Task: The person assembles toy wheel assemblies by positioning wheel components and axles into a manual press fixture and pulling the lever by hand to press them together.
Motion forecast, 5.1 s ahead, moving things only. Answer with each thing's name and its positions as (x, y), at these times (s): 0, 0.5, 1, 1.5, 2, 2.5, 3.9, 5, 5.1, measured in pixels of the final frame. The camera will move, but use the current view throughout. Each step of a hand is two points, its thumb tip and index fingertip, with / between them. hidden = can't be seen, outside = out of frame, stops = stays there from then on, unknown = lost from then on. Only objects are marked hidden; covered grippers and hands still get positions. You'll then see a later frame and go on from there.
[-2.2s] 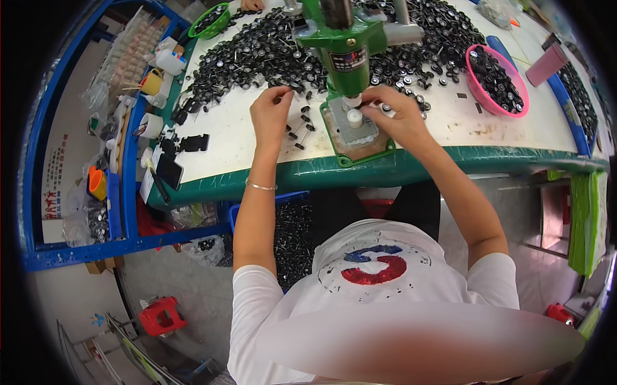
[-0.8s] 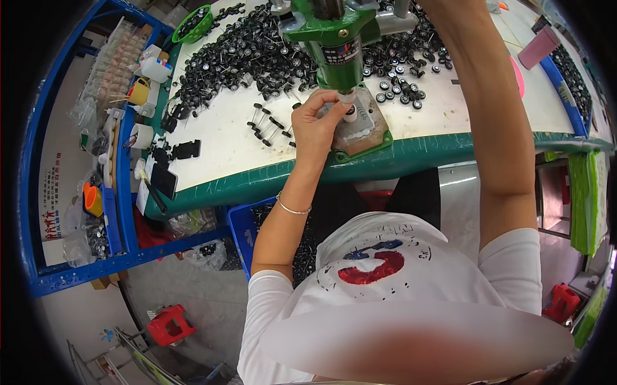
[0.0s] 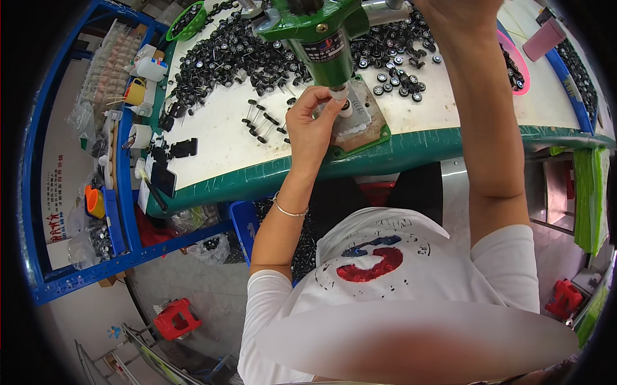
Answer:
metal press lever: (397, 3) outside outside outside outside outside outside outside outside
bunch of wheel assemblies: (263, 122) (263, 122) (263, 122) (285, 112) (242, 228) hidden hidden hidden hidden
axle with black wheel: (337, 97) (342, 97) (251, 117) hidden hidden hidden hidden hidden hidden
black toy wheel: hidden hidden hidden hidden (381, 91) (384, 88) (346, 106) stops
axle with black wheel: hidden hidden hidden hidden hidden (285, 82) (340, 94) (342, 96) (338, 100)
left hand: (341, 101)/(339, 98) (346, 103)/(342, 96) (265, 112)/(259, 107) (297, 114)/(288, 103) (234, 221)/(233, 216) (287, 87)/(280, 92) (346, 97)/(343, 90) (346, 102)/(344, 94) (344, 106)/(342, 98)

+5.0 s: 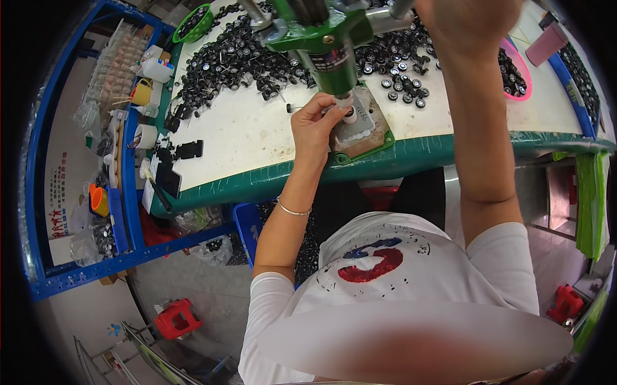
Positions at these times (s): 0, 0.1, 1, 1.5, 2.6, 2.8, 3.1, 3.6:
metal press lever: (402, 7) (398, 11) outside stops
black toy wheel: (348, 112) (348, 112) (277, 124) hidden hidden hidden hidden hidden
axle with black wheel: (342, 103) (338, 108) (271, 127) hidden hidden hidden hidden hidden
black toy wheel: hidden hidden hidden (388, 96) (346, 110) stops
axle with black wheel: hidden hidden hidden (287, 105) (305, 99) (291, 95) (286, 77) (320, 103)
left hand: (346, 109)/(344, 102) (344, 113)/(342, 106) (279, 131)/(270, 132) (293, 107)/(281, 113) (299, 104)/(298, 102) (293, 102)/(291, 100) (290, 84)/(288, 78) (321, 111)/(320, 102)

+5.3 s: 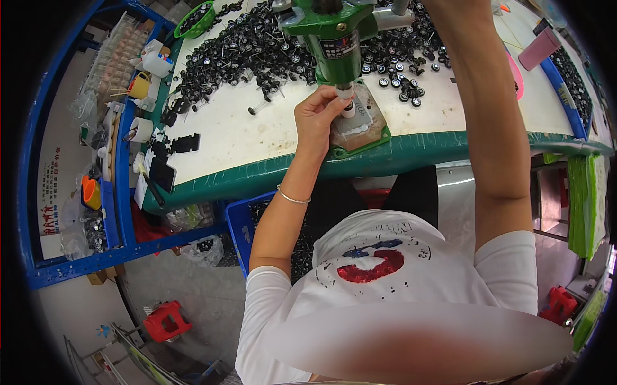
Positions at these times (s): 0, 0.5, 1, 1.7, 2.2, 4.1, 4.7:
metal press lever: (401, 5) outside outside outside outside (412, 4) outside
black toy wheel: (348, 107) (348, 107) (292, 101) hidden hidden hidden hidden
axle with black wheel: (343, 96) (347, 96) (283, 106) hidden hidden hidden hidden
black toy wheel: hidden hidden hidden (383, 83) (351, 105) (350, 107) (303, 100)
axle with black wheel: hidden hidden hidden (289, 91) (310, 94) (344, 100) (292, 107)
left hand: (348, 100)/(348, 94) (348, 101)/(349, 93) (289, 108)/(287, 101) (277, 90)/(273, 93) (316, 102)/(314, 94) (349, 105)/(347, 100) (302, 108)/(299, 106)

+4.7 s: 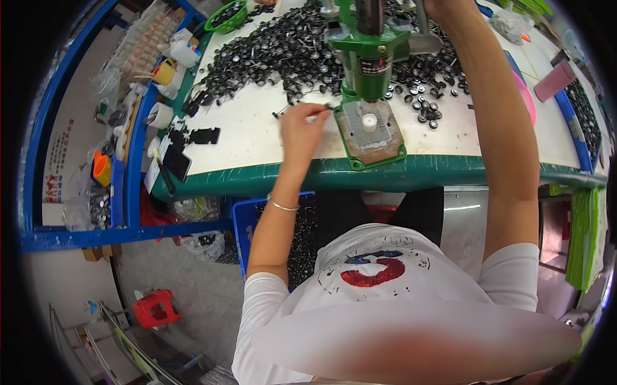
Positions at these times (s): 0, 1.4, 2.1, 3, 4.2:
axle with black wheel: hidden (346, 103) (368, 108) stops
left hand: (327, 115)/(324, 112) (347, 110)/(346, 102) (369, 115)/(369, 108) (375, 108)/(375, 102) (374, 111)/(373, 106)
right hand: outside (373, 112)/(368, 106) (374, 110)/(365, 108) unknown

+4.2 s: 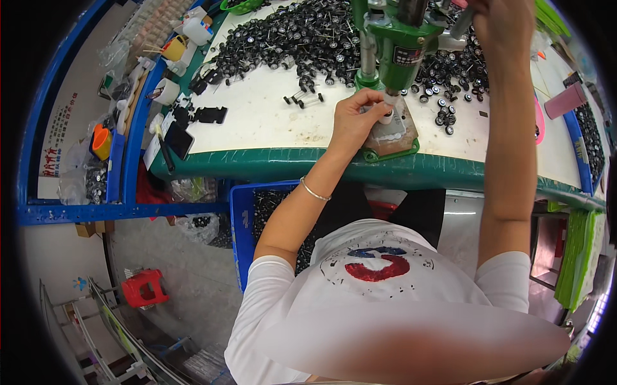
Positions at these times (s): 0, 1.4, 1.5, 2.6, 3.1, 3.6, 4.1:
black toy wheel: hidden hidden hidden (438, 117) (438, 114) (436, 99) (382, 105)
axle with black wheel: hidden hidden hidden hidden (332, 83) (324, 83) (325, 102)
left hand: (389, 107)/(388, 102) (349, 94)/(344, 77) (358, 89)/(352, 70) (310, 91)/(310, 82) (335, 94)/(333, 83) (322, 91)/(318, 89) (319, 100)/(322, 93)

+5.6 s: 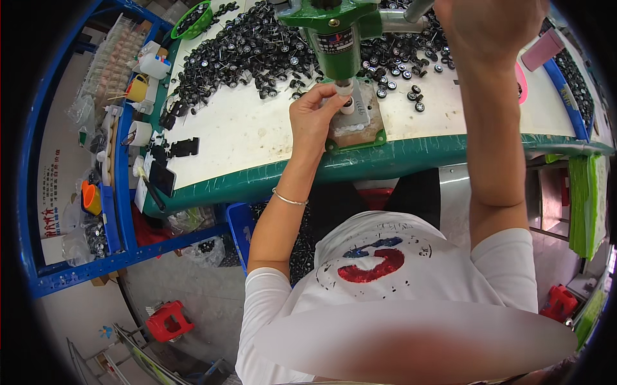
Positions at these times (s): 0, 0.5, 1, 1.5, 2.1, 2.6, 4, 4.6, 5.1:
metal press lever: hidden outside outside outside outside outside (432, 12) outside (388, 1)
black toy wheel: (347, 102) (345, 100) (293, 113) hidden hidden hidden hidden hidden hidden
axle with black wheel: (342, 93) (342, 90) (283, 117) hidden hidden (278, 116) (278, 116) hidden hidden
black toy wheel: hidden hidden hidden (384, 90) (352, 99) (344, 102) (350, 103) hidden hidden
axle with black wheel: hidden hidden hidden (303, 92) (304, 92) (332, 95) (345, 95) (284, 89) hidden
left hand: (346, 97)/(344, 89) (344, 93)/(343, 86) (293, 119)/(284, 118) (298, 97)/(293, 92) (305, 98)/(304, 86) (335, 104)/(334, 96) (350, 99)/(349, 92) (287, 95)/(286, 92) (257, 113)/(257, 110)

